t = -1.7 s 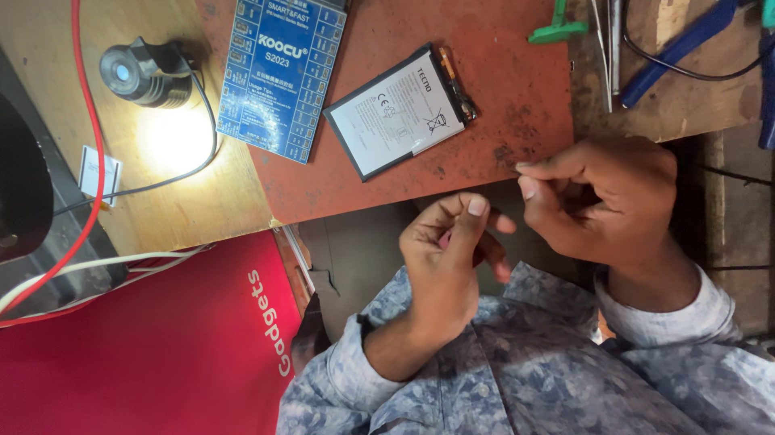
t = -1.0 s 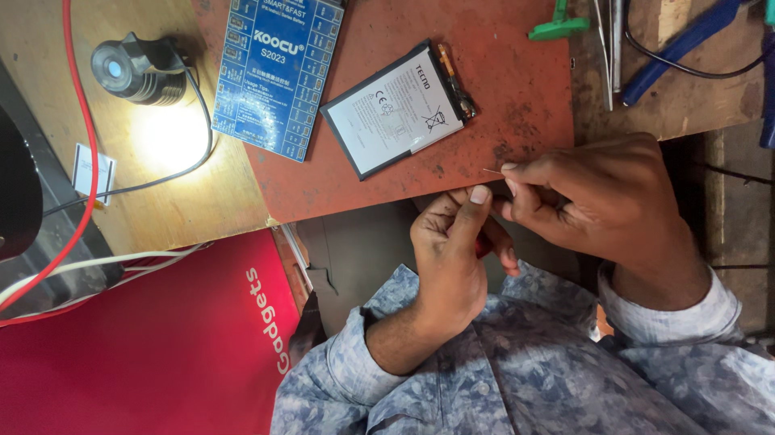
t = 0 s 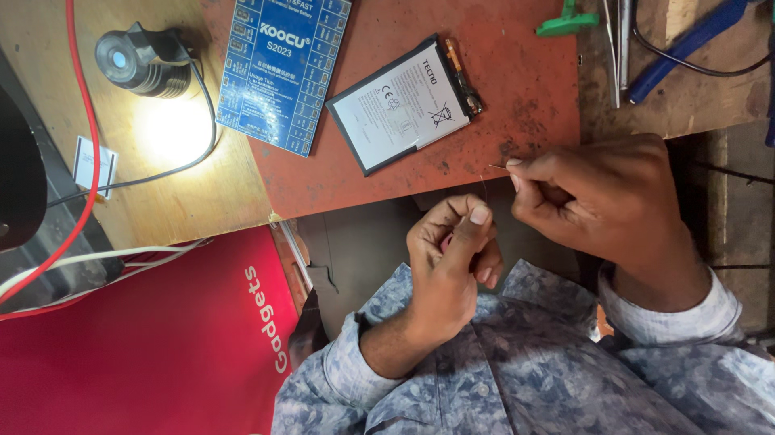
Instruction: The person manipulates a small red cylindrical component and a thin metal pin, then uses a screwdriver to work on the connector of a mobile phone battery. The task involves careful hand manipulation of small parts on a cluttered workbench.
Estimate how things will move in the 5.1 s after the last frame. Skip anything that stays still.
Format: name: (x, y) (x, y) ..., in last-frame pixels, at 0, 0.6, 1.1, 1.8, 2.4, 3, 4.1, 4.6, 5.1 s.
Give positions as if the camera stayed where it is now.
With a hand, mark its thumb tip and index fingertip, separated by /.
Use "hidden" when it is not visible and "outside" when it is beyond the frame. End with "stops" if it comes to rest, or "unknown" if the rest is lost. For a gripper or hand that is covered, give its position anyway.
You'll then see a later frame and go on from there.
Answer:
small red wire spool: (447, 242) (481, 248) (478, 245) (467, 250) (481, 243) (478, 240) (479, 239) (478, 240) (474, 248)
left hand: (478, 210)/(489, 224) (485, 196)/(499, 209) (482, 195)/(490, 212) (474, 205)/(478, 221) (476, 201)/(483, 214) (472, 198)/(480, 211) (470, 199)/(481, 206) (473, 199)/(482, 208) (476, 204)/(480, 228)
right hand: (515, 176)/(529, 171) (527, 183)/(533, 172) (509, 177)/(524, 175) (512, 175)/(526, 170) (526, 186)/(536, 176) (517, 180)/(532, 177) (520, 179)/(529, 174) (516, 181)/(529, 175) (531, 176)/(538, 168)

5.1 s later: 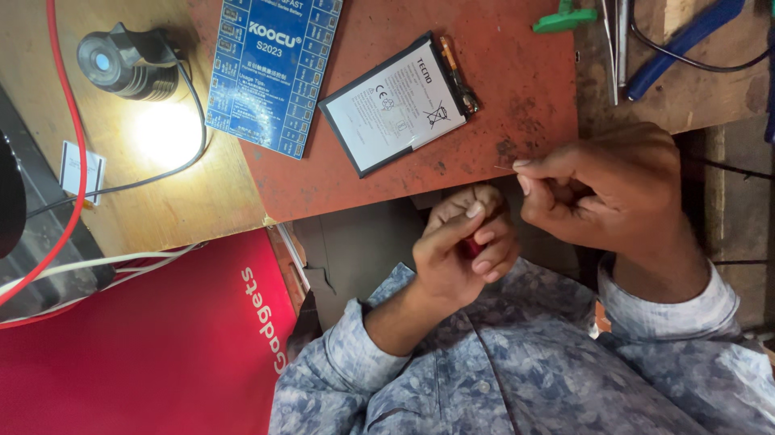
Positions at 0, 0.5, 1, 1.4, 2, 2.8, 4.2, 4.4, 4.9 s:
left hand: (472, 202)/(476, 226) (474, 199)/(487, 217) (473, 194)/(485, 213) (473, 197)/(487, 213) (475, 208)/(483, 218) (463, 194)/(470, 208) (470, 198)/(476, 211) (475, 202)/(476, 222) (467, 214)/(480, 226)
right hand: (527, 174)/(534, 165) (522, 183)/(534, 179) (512, 182)/(532, 175) (517, 176)/(525, 170) (516, 175)/(526, 171) (523, 179)/(539, 176) (516, 181)/(528, 175) stops

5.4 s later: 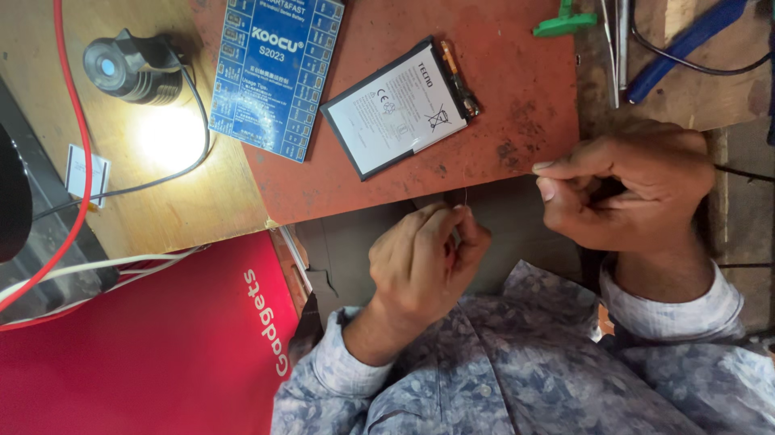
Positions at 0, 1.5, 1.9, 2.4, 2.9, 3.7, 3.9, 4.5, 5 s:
thin metal blade: (523, 175) (495, 170) (496, 169) (494, 169) (506, 177) (505, 174) (503, 172) (500, 176) (496, 169)
left hand: (459, 204)/(451, 209) (485, 207)/(472, 207) (487, 215)/(464, 205) (480, 192)/(470, 190) (476, 194)/(471, 194) (479, 195)/(466, 196) (472, 192)/(462, 198) (479, 194)/(468, 193) (483, 196)/(469, 194)
right hand: (550, 170)/(554, 163) (512, 177)/(518, 166) (516, 176)/(520, 168) (513, 176)/(520, 168) (522, 177)/(534, 179) (527, 176)/(534, 176) (524, 176)/(534, 177) (523, 179)/(525, 178) (522, 176)/(521, 174)

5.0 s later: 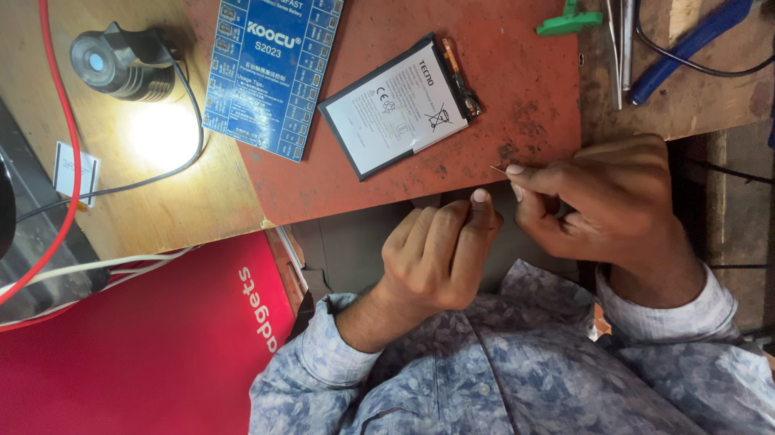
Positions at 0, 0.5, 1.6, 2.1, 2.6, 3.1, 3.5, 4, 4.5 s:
left hand: (486, 196)/(473, 194) (492, 195)/(477, 199) (478, 195)/(470, 200) (483, 197)/(474, 200) (483, 203)/(475, 204) (479, 208)/(471, 217) (492, 201)/(479, 197) (493, 204)/(480, 200) (484, 205)/(479, 211)

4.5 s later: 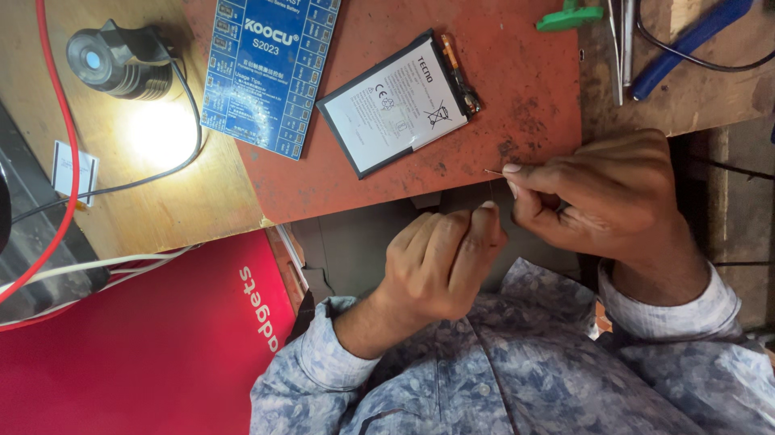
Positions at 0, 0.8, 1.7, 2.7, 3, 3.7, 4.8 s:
small red wire spool: hidden hidden (428, 255) (445, 300) (445, 293) hidden (399, 247)
thin metal blade: (494, 172) (512, 178) (587, 79) (604, 95) stops
Tecno phone battery: (396, 104) (396, 104) (396, 104) (396, 104) (396, 104) (396, 104) (420, 103)
left hand: (484, 204)/(478, 210) (490, 218)/(482, 219) (450, 251)/(459, 249) (492, 279)/(479, 274) (490, 264)/(475, 261) (503, 247)/(495, 230) (444, 198)/(443, 191)
right hand: (516, 186)/(522, 176) (532, 178)/(547, 178) (591, 106)/(586, 79) (518, 264)/(537, 236) (528, 245)/(542, 224) (521, 226)/(541, 214) (447, 140)/(434, 34)

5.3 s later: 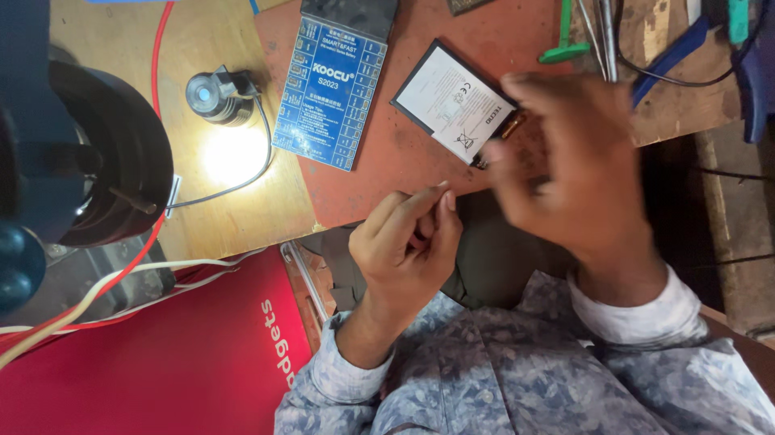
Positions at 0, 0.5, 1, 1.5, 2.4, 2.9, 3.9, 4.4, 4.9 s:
flux syringe with green plunger: (564, 24) (564, 24) (564, 24) (572, 18) (563, 143) (555, 151) (545, 159) (699, 97) (671, 23)
left hand: (447, 192)/(441, 182) (462, 180)/(456, 168) (461, 181)/(456, 169) (460, 179)/(456, 169) (463, 178)/(456, 165) (464, 178)/(455, 164) (465, 179)/(455, 165) (461, 178)/(455, 166) (460, 184)/(455, 174)
right hand: (498, 146)/(520, 94) (514, 181)/(492, 162) (550, 162)/(524, 154) (639, 29)/(633, 34) (720, 123)/(684, 162) outside/(667, 171) (745, 186)/(651, 188) (664, 130)/(652, 128) outside

